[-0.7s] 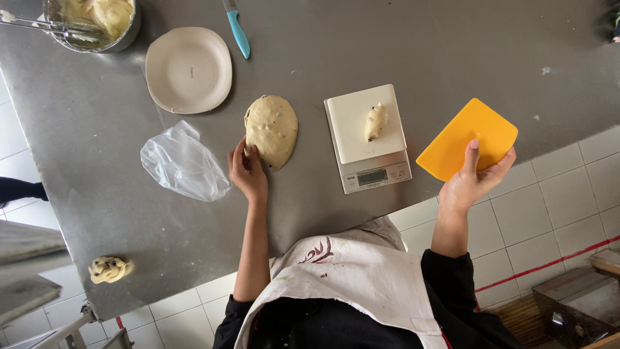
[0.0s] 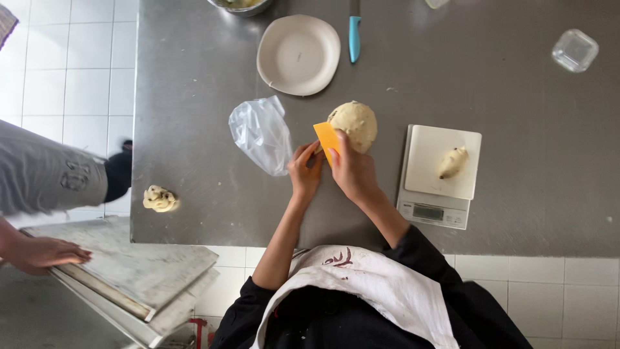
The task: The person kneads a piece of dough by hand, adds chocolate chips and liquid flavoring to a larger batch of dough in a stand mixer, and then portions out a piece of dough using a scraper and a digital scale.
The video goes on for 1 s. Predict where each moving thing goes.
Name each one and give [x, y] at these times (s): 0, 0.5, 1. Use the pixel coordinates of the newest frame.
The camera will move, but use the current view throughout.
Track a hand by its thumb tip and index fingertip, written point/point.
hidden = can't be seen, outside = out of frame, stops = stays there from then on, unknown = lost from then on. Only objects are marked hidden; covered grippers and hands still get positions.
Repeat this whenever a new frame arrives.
orange plastic dough scraper: [327, 140] [320, 132] [556, 223]
small bit of dough: [318, 149] [382, 149] [459, 148]
left hand: [320, 152]/[318, 141] [313, 157]/[311, 147] [454, 176]/[460, 158]
right hand: [337, 151]/[345, 132] [324, 147]/[330, 127] [561, 227]/[583, 232]

